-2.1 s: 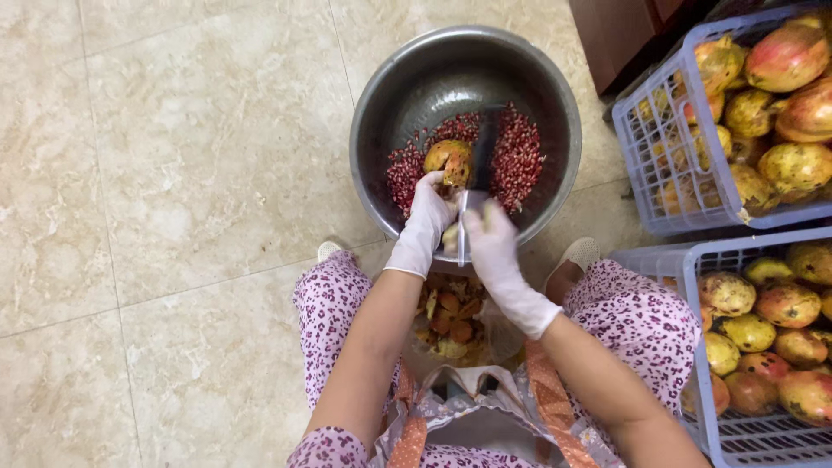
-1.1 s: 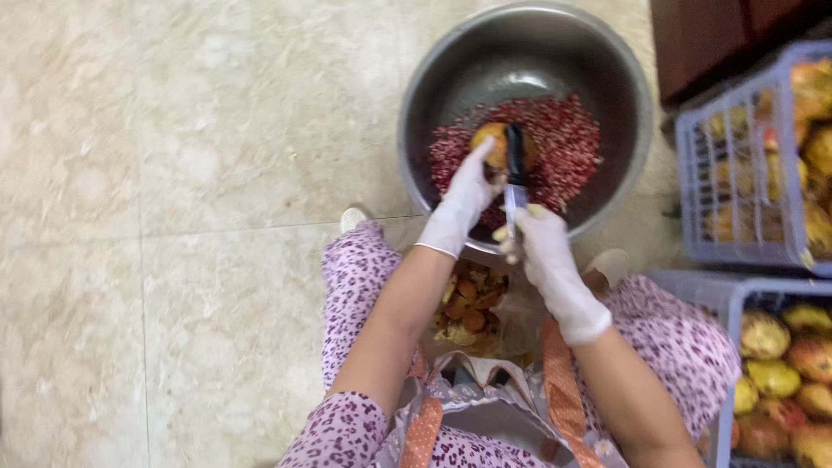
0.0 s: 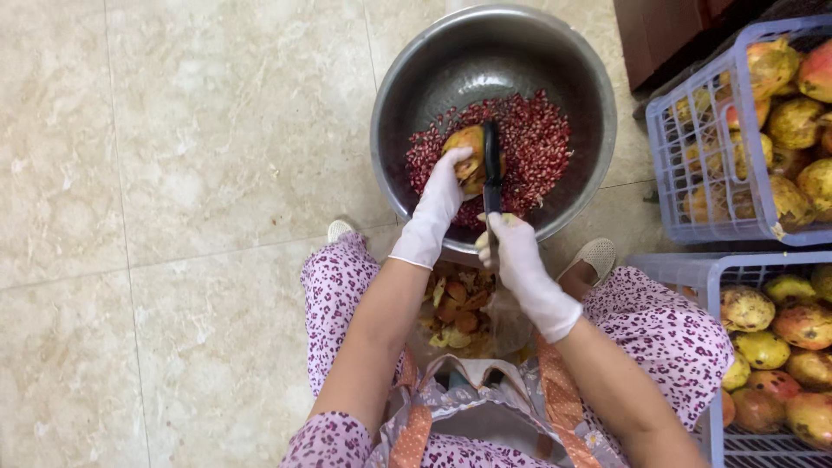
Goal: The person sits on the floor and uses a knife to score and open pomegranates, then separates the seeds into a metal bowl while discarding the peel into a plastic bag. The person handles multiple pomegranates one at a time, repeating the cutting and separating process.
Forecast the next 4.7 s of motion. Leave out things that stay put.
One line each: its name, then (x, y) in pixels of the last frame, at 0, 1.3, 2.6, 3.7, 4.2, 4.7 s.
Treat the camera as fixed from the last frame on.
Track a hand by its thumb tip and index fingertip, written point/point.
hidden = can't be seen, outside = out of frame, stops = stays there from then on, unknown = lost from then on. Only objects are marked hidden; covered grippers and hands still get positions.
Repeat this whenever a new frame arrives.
black-handled knife: (491, 190) (485, 189) (503, 180) (506, 159) (489, 179) (488, 182)
left hand: (468, 152)/(474, 149) (461, 147)/(471, 144) (485, 149)/(483, 150) (465, 155)/(463, 142) (452, 145)/(462, 135) (457, 164)/(466, 144)
right hand: (506, 206)/(497, 207) (493, 210)/(482, 216) (516, 198)/(501, 204) (512, 203)/(501, 210) (501, 207)/(489, 219) (501, 211)/(489, 216)

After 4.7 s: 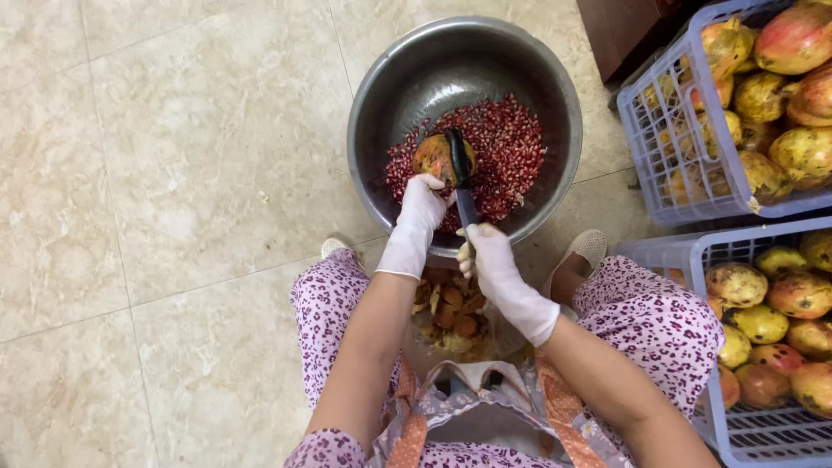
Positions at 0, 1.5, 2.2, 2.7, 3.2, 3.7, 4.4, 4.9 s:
split yellow pomegranate: (442, 159) (448, 165) (449, 153) (450, 149) (459, 156) (444, 157) stops
black-handled knife: (464, 190) (469, 187) (483, 153) (485, 185) (473, 172) (460, 189) (465, 171) (461, 190)
left hand: (437, 175)/(445, 154) (429, 154)/(441, 153) (444, 156)/(447, 160) (449, 148)/(442, 148) (434, 147)/(445, 141) stops
right hand: (479, 217)/(469, 223) (477, 217)/(467, 224) (491, 204)/(479, 215) (485, 206)/(474, 221) (487, 207)/(475, 221) (477, 218)/(467, 228) (474, 225)/(465, 229) (471, 227)/(463, 231)

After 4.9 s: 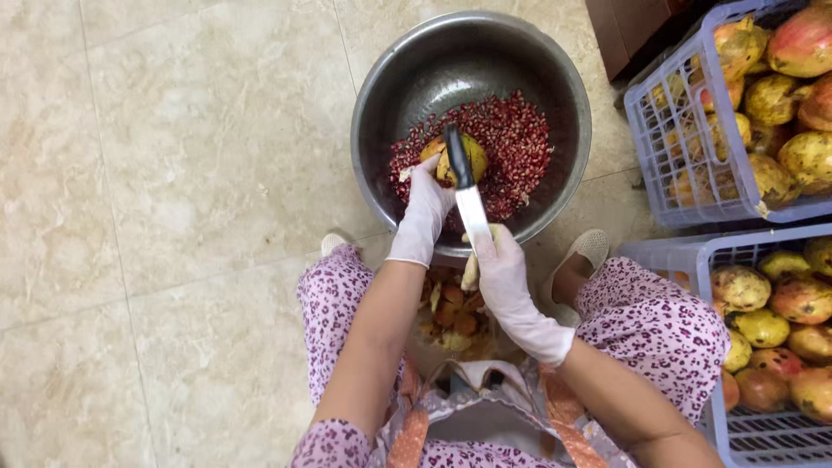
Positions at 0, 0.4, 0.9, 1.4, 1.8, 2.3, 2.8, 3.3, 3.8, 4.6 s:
black-handled knife: (467, 190) (487, 177) (502, 157) (504, 163) (515, 150) (472, 183) (477, 175) (478, 187) (480, 169) (502, 162)
left hand: (439, 150)/(455, 139) (443, 167)/(455, 156) (447, 166)/(455, 158) (444, 152)/(454, 144) (435, 153)/(447, 148) (438, 151)/(447, 160) (440, 155)/(450, 153) (442, 153)/(454, 144) (446, 160)/(460, 150) (447, 163)/(457, 150)
right hand: (477, 227)/(468, 231) (483, 232)/(472, 237) (494, 215)/(482, 220) (513, 201)/(497, 211) (499, 209)/(487, 218) (482, 219)/(464, 228) (493, 209)/(477, 217) (488, 217)/(472, 224) stops

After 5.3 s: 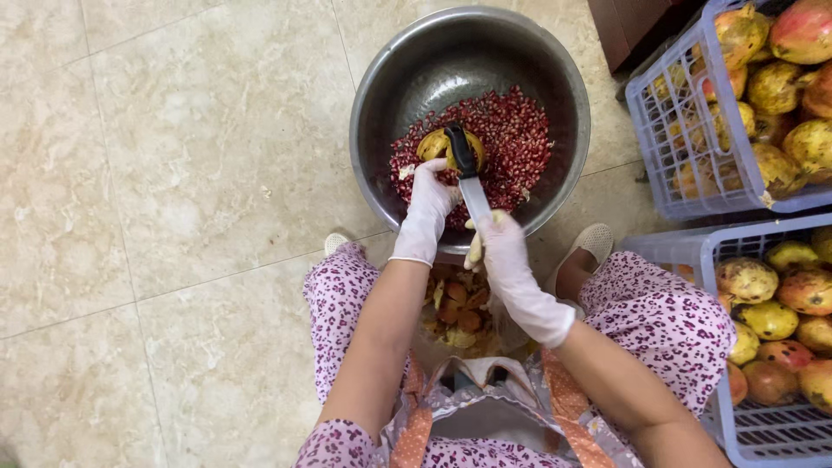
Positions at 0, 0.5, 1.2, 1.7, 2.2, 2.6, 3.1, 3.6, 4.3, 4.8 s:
black-handled knife: (469, 181) (497, 148) (532, 157) (488, 168) (523, 131) (472, 177) (493, 156) (475, 178) (518, 175) (482, 178)
right hand: (484, 211)/(473, 221) (505, 193)/(494, 200) (502, 205)/(487, 218) (497, 206)/(488, 220) (509, 203)/(495, 213) (479, 220)/(469, 239) (485, 219)/(475, 235) (484, 217)/(473, 228) (485, 237)/(480, 234) (479, 230)/(474, 229)

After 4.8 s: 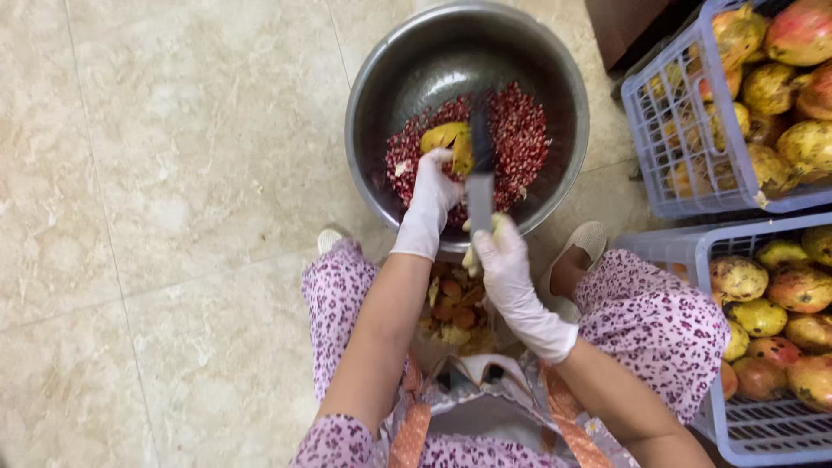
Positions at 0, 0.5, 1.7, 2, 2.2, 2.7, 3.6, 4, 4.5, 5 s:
black-handled knife: (481, 173) (468, 180) (476, 177) (482, 174) (533, 139) (472, 178) (479, 165) (489, 169) (548, 144) (487, 169)
right hand: (478, 225)/(473, 224) (476, 219)/(468, 224) (487, 207)/(478, 215) (485, 210)/(476, 221) (514, 207)/(494, 218) (479, 216)/(467, 231) (491, 212)/(479, 221) (499, 210)/(486, 220) (517, 195)/(500, 204) (503, 199)/(490, 211)

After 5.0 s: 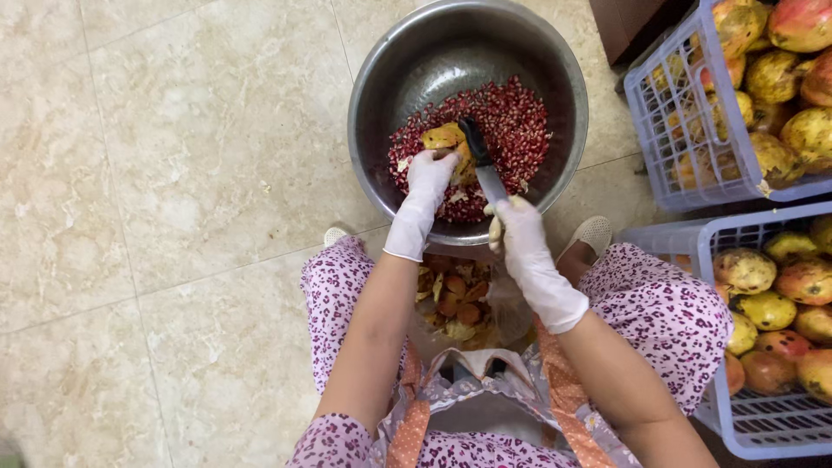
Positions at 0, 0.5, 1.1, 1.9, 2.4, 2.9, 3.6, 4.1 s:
split yellow pomegranate: (449, 147) (456, 149) (452, 156) (460, 160) (456, 137) (454, 145) (461, 154) (461, 177)
black-handled knife: (485, 169) (516, 145) (494, 161) (553, 142) (559, 160) (508, 155) (611, 150) (614, 162)
left hand: (459, 153)/(453, 150) (431, 143)/(447, 136) (440, 158)/(410, 139) (445, 180)/(442, 123) (439, 167)/(424, 110) (440, 159)/(419, 105) (443, 160)/(454, 153) (462, 169)/(457, 153)
right hand: (501, 199)/(488, 211) (498, 207)/(485, 215) (507, 203)/(493, 210) (559, 208)/(542, 209) (513, 201)/(498, 214) (513, 204)/(495, 216) (538, 188)/(544, 178) (541, 185)/(534, 169)

